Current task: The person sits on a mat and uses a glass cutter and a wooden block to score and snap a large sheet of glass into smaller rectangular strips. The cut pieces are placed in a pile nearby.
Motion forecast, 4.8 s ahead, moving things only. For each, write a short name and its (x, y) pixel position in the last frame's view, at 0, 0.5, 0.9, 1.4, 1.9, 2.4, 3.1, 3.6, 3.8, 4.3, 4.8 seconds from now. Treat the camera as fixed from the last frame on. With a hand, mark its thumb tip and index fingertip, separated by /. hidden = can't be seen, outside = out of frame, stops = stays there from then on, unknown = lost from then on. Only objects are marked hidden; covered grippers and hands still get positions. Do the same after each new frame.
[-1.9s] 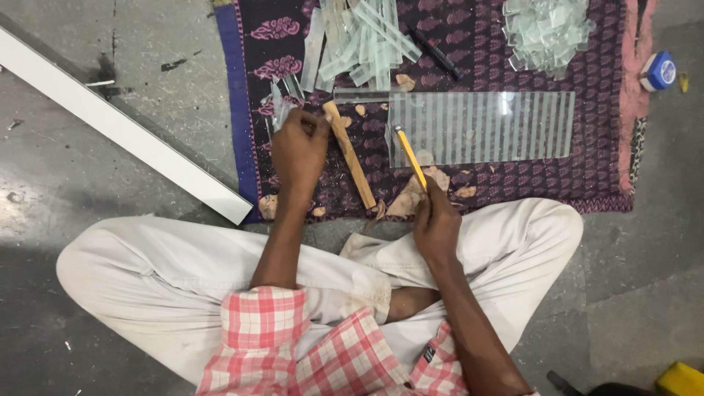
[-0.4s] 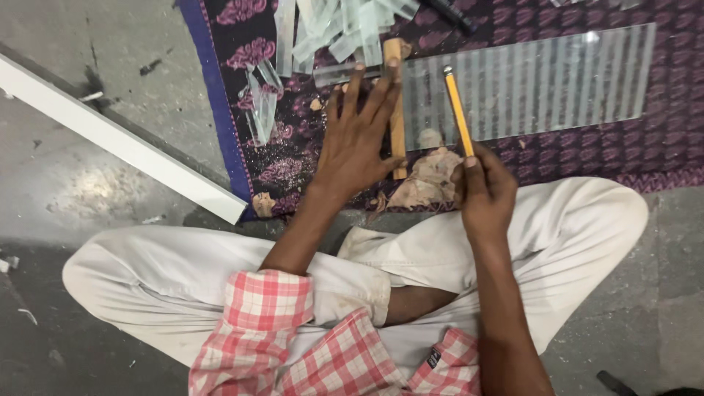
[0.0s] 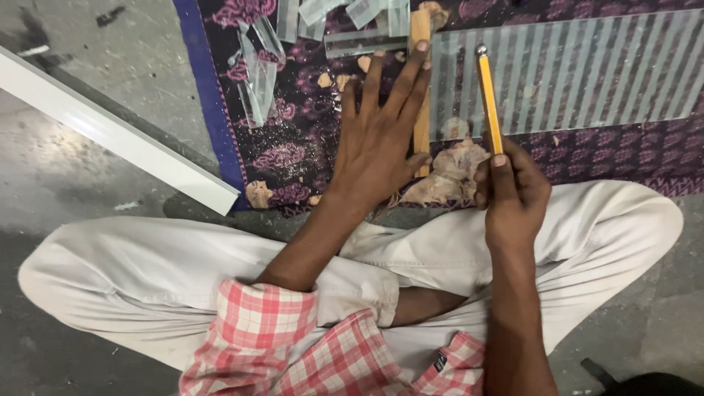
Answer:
yellow glass cutter: (491, 108) (569, 146) (501, 188) (485, 173) (465, 110) (461, 107) (492, 65) (480, 118) (475, 137) (465, 183) (481, 204)
wooden block: (421, 93) (417, 107) (422, 113) (419, 117) (417, 83) (412, 66) (405, 81) (415, 93) (418, 93) (419, 96) (419, 114)
left hand: (423, 159)/(422, 69) (421, 163)/(418, 75) (424, 161)/(417, 70) (419, 157)/(408, 81) (412, 143)/(416, 60) (409, 136)/(418, 55) (411, 140)/(414, 62) (420, 149)/(417, 67) (420, 148)/(417, 70) (422, 146)/(419, 64) (386, 168)/(350, 95)
right hand: (501, 154)/(492, 138) (518, 165)/(524, 150) (466, 157)/(473, 145) (463, 150)/(464, 127) (442, 89)/(443, 60) (435, 63)/(438, 47) (446, 53)/(442, 59) unknown

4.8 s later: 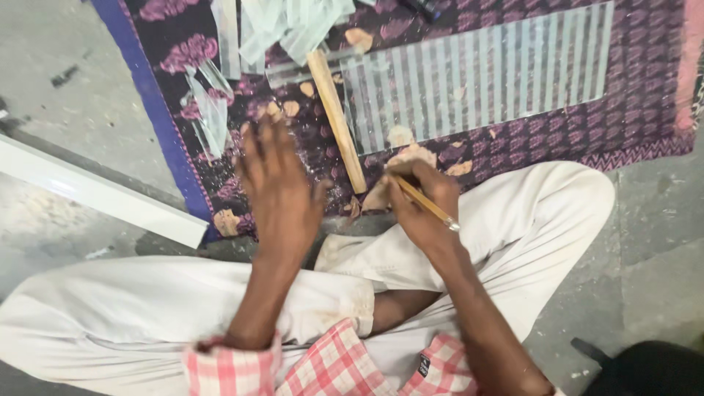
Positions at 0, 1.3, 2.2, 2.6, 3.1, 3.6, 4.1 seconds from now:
yellow glass cutter: (424, 201) (390, 210) (393, 192) (393, 194) (391, 184) (390, 171) (387, 163)
large striped glass sheet: (479, 79) (475, 74) (480, 80) (477, 82) (478, 87) (478, 94) (475, 96)
left hand: (334, 181)/(289, 119) (359, 140)/(362, 146) (369, 140)/(369, 143) (369, 139)/(369, 142) (373, 143)/(374, 145) (377, 148)/(378, 150) (376, 147)/(378, 150)
right hand: (390, 178)/(395, 173) (399, 229)/(382, 217) (395, 216)/(382, 194) (395, 216)/(382, 193) (394, 209)/(381, 183) (396, 197)/(383, 177) (396, 196)/(382, 174)

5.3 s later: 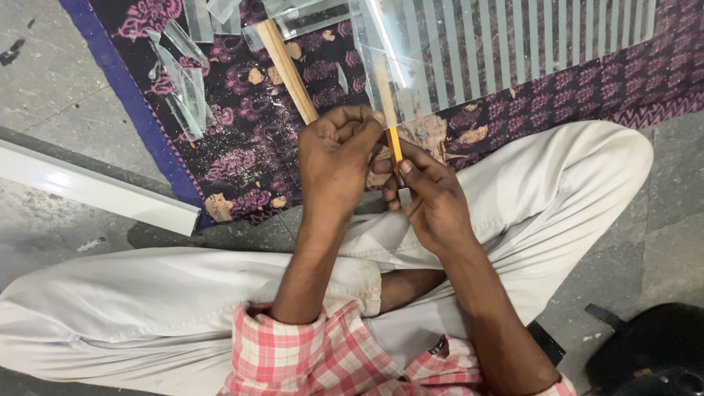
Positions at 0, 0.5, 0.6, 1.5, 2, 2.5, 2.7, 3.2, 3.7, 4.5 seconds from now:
yellow glass cutter: (392, 126) (388, 118) (387, 117) (396, 116) (390, 117) (392, 117) (383, 125) (376, 96) (371, 85) (369, 77)
right hand: (404, 165)/(388, 139) (402, 167)/(385, 137) (403, 167)/(386, 137) (405, 166)/(389, 140) (404, 167)/(388, 140) (405, 167)/(389, 140) (399, 168)/(383, 140) (388, 136)/(381, 133) (389, 142)/(385, 142) (392, 136)/(381, 134)

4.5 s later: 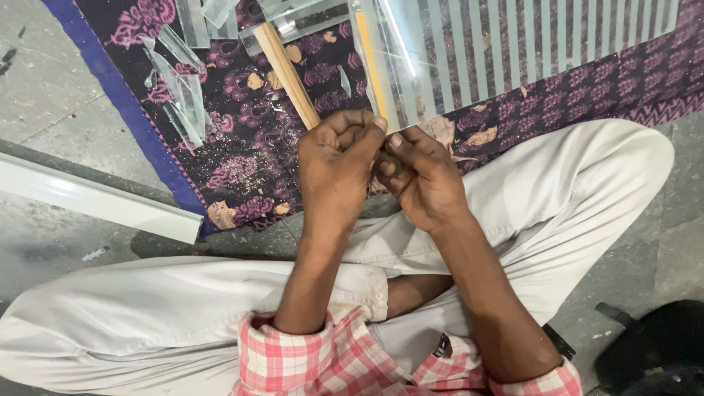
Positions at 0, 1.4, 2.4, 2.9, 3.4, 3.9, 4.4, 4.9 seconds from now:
yellow glass cutter: (373, 75) (381, 192) (533, 70) (520, 56) (515, 49) (512, 52) (517, 50) (511, 54)
wooden block: (296, 93) (296, 93) (308, 129) (376, 85) (380, 70) (377, 57) (405, 58) (398, 74)
large striped glass sheet: (515, 42) (538, 20) stops
narrow glass strip: hidden (261, 57) outside outside outside outside hidden hidden
left hand: (379, 123)/(382, 124) (309, 76)/(312, 75) (325, 153)/(309, 160) (399, 128)/(341, 60) (396, 115)/(343, 68) (395, 100)/(376, 71) (407, 104)/(359, 45) (402, 133)/(387, 44)
right hand: (398, 137)/(386, 134) (407, 232)/(392, 226) (550, 112)/(541, 89) (543, 100)/(536, 79) (538, 98)/(529, 79) (535, 99)/(527, 83) stops

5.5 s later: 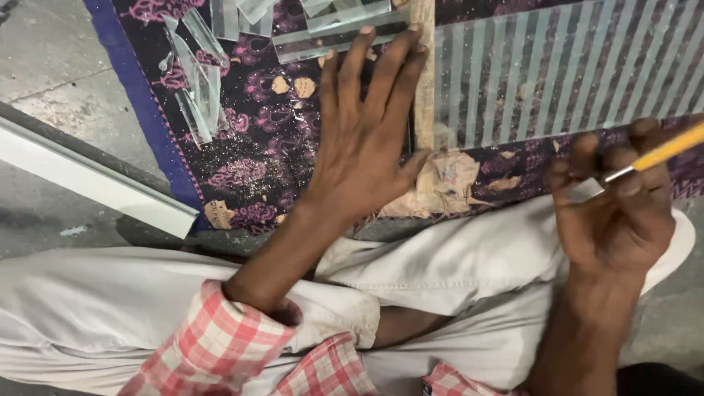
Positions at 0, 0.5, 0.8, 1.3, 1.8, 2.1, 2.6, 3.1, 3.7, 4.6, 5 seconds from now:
yellow glass cutter: (665, 151) (486, 50) (472, 43) (464, 41) (484, 37) (565, 46) (499, 92) (492, 103) (502, 86) (498, 80) (453, 219)
wooden block: (424, 79) (413, 92) (413, 89) (404, 75) (398, 69) (399, 66) (400, 77) (402, 77) (406, 83) (412, 110) (414, 100)
left hand: (427, 152)/(413, 57) (356, 108)/(362, 97) (368, 118)/(369, 79) (397, 130)/(366, 35) (397, 130)/(378, 36) (409, 151)/(385, 38) (424, 151)/(393, 55) (424, 166)/(392, 50) (403, 126)/(403, 47) (382, 114)/(396, 43) (405, 166)/(404, 47)
right hand: (620, 166)/(628, 133) (430, 101)/(469, 90) (414, 96)/(449, 82) (413, 93)/(440, 80) (444, 81)/(458, 77) (546, 41)/(539, 34) (443, 66)/(438, 51) (439, 87)/(433, 56) (427, 53)/(430, 24) (432, 70)/(441, 51) (426, 194)/(429, 185)

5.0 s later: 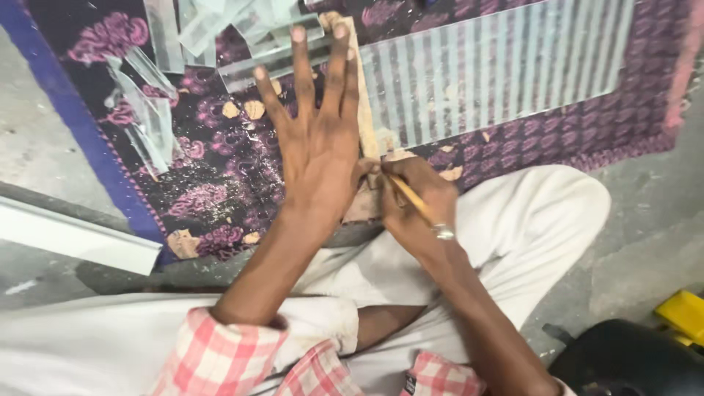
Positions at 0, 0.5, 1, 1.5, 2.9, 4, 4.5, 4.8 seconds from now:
yellow glass cutter: (415, 201) (452, 189) (439, 147) (513, 146) (402, 201) (406, 193) (411, 200) (413, 199)
wooden block: (361, 99) (368, 99) (367, 102) (332, 89) stops
large striped glass sheet: (495, 68) (495, 68) (495, 68) (495, 68) (514, 71) (522, 66) (534, 56) (541, 51)
left hand: (364, 161)/(343, 53) (374, 164)/(349, 53) (365, 161)/(343, 54) (380, 157)/(373, 148) (391, 137)/(390, 139) (399, 134)/(398, 135) stops
right hand: (388, 183)/(388, 173) (408, 164)/(409, 150) (399, 119)/(403, 101) (441, 132)/(437, 143) (412, 238)/(397, 213) (422, 234)/(400, 210) (429, 233)/(404, 209) (433, 230)/(404, 203)

